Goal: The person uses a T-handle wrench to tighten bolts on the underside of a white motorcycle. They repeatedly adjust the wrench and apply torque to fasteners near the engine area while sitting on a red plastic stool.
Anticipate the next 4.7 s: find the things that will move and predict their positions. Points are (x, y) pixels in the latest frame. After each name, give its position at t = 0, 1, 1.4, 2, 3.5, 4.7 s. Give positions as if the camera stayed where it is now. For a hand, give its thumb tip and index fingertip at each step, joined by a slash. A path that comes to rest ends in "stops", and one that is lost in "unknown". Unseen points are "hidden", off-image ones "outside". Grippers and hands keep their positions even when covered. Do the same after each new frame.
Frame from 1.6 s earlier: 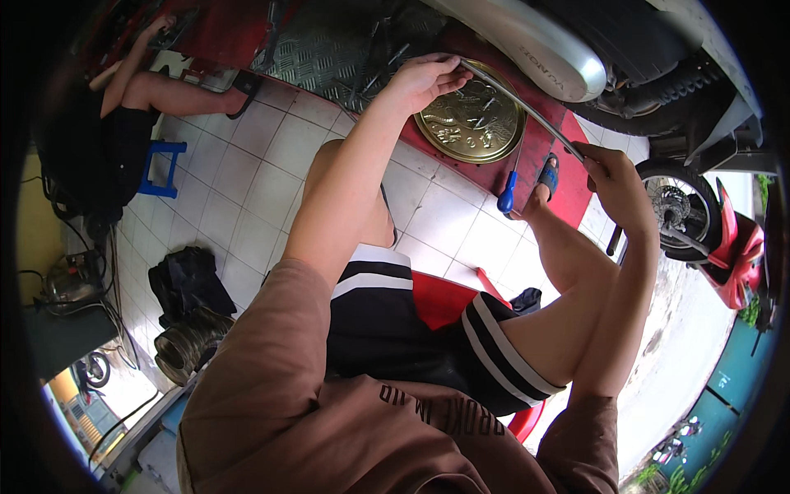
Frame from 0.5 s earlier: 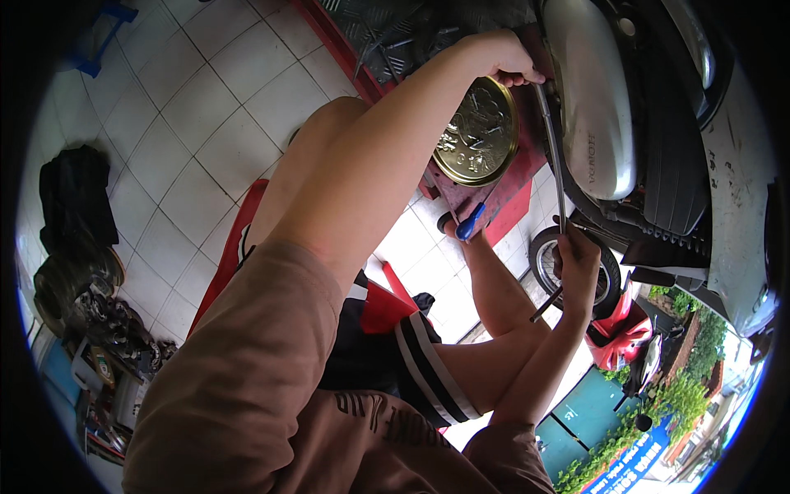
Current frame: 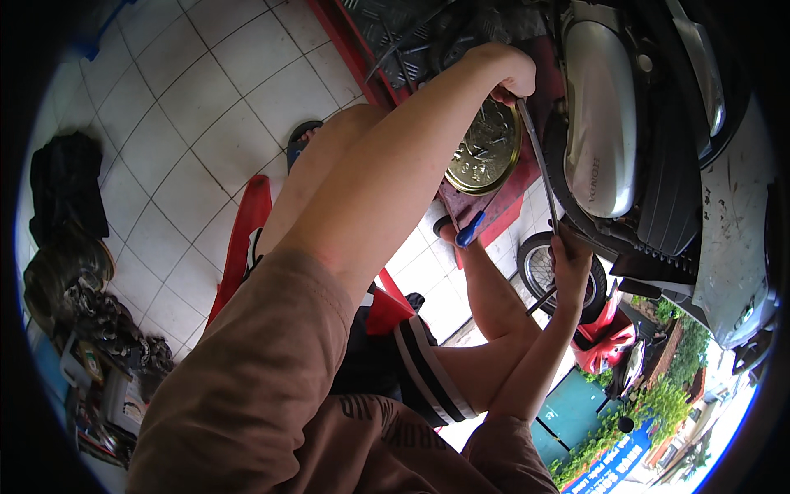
steel T-handle wrench: (547, 188) (514, 178) (516, 177) (514, 127) (520, 111) (484, 77)
left hand: (518, 91)/(512, 102) (563, 81)/(557, 73) (562, 74)/(554, 64) (390, 45)/(429, 87) (434, 218)/(440, 114) (379, 163)/(373, 132)
right hand: (555, 237)/(555, 225) (498, 221)/(493, 190) (498, 222)/(497, 184) (503, 130)/(497, 114) (445, 87)/(437, 101) (446, 66)/(441, 80)

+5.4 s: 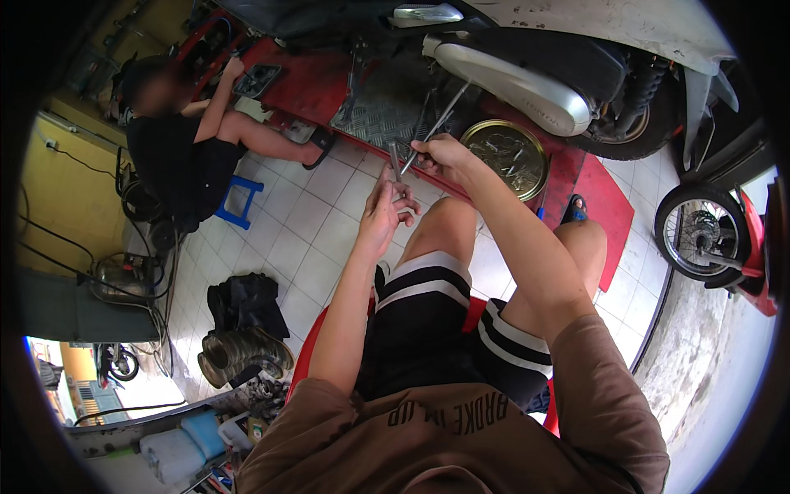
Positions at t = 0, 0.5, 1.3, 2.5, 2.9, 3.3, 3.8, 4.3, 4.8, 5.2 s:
steel T-handle wrench: (431, 133) (431, 130) (426, 134) (429, 130) (428, 130) (423, 135) (475, 140) (477, 134) (439, 152) (425, 145)
left hand: (390, 184)/(390, 161) (378, 183)/(402, 207) (384, 171)/(418, 190) (392, 174)/(416, 194) (402, 178)/(405, 163) (413, 136)/(418, 140) (437, 129)/(424, 134) (445, 125)/(440, 127) (411, 156)/(415, 162) (396, 157)/(401, 152)
right hand: (413, 143)/(416, 152) (413, 140)/(415, 148) (408, 140)/(413, 147) (410, 138)/(419, 146) (409, 138)/(418, 145) (439, 131)/(433, 131) (479, 156)/(476, 159) (482, 165)/(480, 171) (459, 132)/(452, 138) (441, 126)/(436, 135)

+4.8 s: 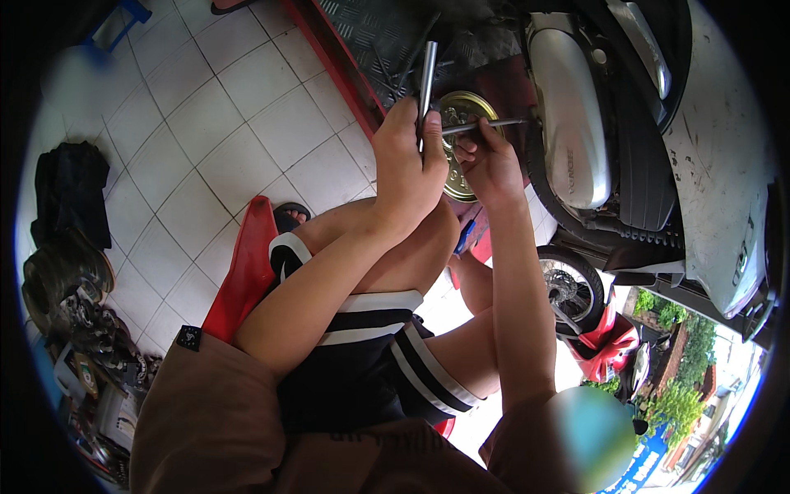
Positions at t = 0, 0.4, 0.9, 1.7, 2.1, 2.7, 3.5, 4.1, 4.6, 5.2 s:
steel T-handle wrench: (459, 128) (465, 116) (459, 120) (462, 104) (479, 91) (473, 91) (457, 86) (463, 91) (516, 221) (542, 244)
left hand: (435, 115)/(430, 125) (431, 112)/(438, 107) (411, 120)/(421, 134) (387, 127)/(375, 117) (401, 197)/(416, 170) (409, 172)/(407, 161) (387, 143)/(399, 111) (386, 184)/(384, 161) (426, 159)/(418, 149) (452, 153)/(454, 148)
right hand: (488, 118)/(473, 116) (486, 101)/(471, 105) (474, 100)/(462, 109) (444, 96)/(440, 113) (433, 84)/(428, 96) (426, 85)/(423, 94) (420, 84)/(411, 89) (432, 97)/(421, 103) (526, 221)/(513, 222) (553, 265)/(548, 267)

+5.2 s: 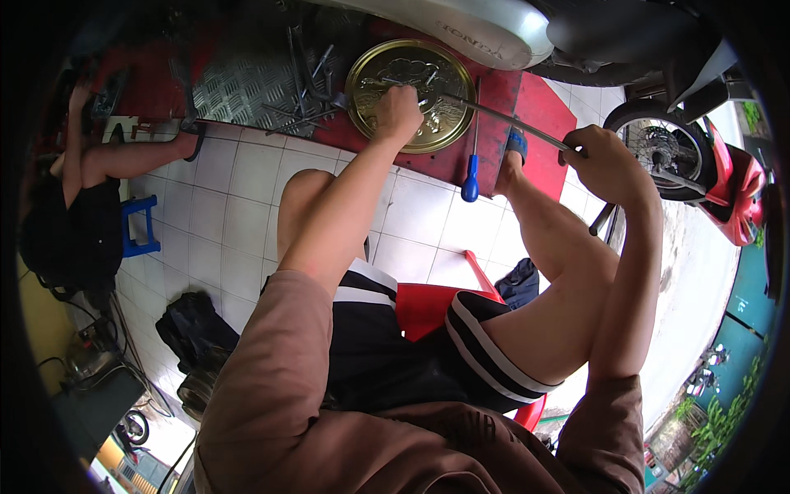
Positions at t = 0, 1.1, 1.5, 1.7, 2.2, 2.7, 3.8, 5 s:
steel T-handle wrench: (543, 136) (543, 131) (539, 134) (534, 133) (512, 136) (472, 137) (491, 165) (472, 153)
left hand: (413, 107)/(413, 101) (427, 80)/(430, 79) (421, 83)/(425, 82) (417, 80)/(420, 79) (405, 75)/(404, 75) (378, 43)/(372, 41) outside outside
right hand: (572, 155)/(573, 159) (574, 154)/(574, 159) (568, 152)/(565, 154) (565, 152)/(562, 153) (547, 158)/(540, 157) (509, 183)/(510, 184) (489, 209)/(482, 216) (435, 159)/(441, 193)

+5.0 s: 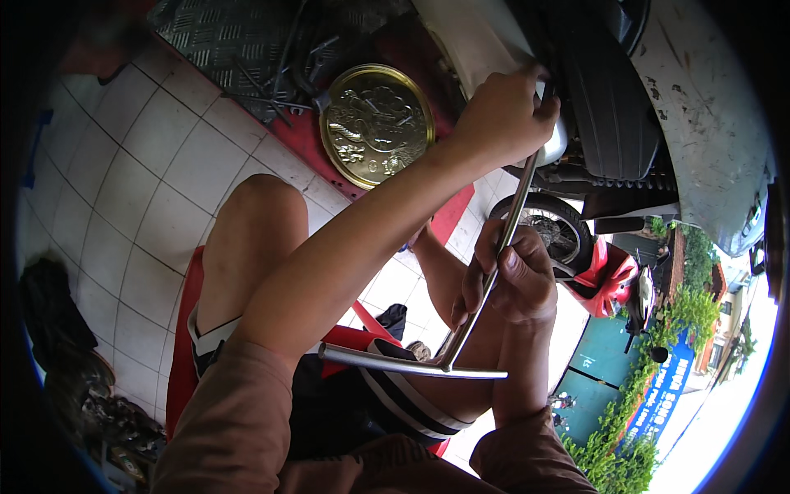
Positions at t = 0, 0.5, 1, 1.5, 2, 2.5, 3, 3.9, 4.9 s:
steel T-handle wrench: (506, 241) (500, 200) (518, 186) (559, 250) (548, 244) (512, 181) (506, 220) (481, 204) (528, 222)
left hand: (553, 102)/(542, 76) (447, 93)/(443, 96) (434, 271)/(416, 273) (532, 351)/(538, 322) (473, 364)/(532, 303) (427, 345)/(405, 273) (460, 363)/(481, 293) (415, 350)/(418, 274) (497, 373)/(558, 297)
right hand: (520, 251)/(492, 272) (511, 193)/(476, 211) (497, 149)/(463, 164) (480, 231)/(451, 244) (503, 213)/(469, 220) (510, 190)/(480, 188) (489, 174)/(456, 164) (500, 157)/(475, 143) (529, 153)/(503, 142)

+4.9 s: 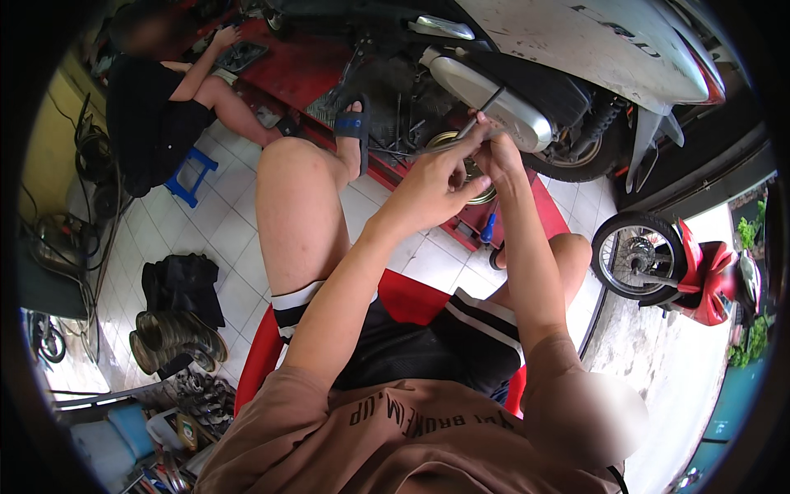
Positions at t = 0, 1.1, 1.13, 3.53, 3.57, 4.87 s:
steel T-handle wrench: (470, 123) (466, 122) (466, 122) (495, 174) (492, 172) (464, 151)
left hand: (480, 183)/(476, 129) (457, 166)/(439, 159) (457, 165)/(438, 156) (354, 128)/(358, 126) (357, 123)/(361, 120) (448, 72)/(447, 75)
right hand: (480, 112)/(470, 114) (477, 113)/(468, 114) (478, 113)/(469, 113) (493, 178)/(498, 182) (492, 177)/(497, 181) (466, 156)/(466, 177)

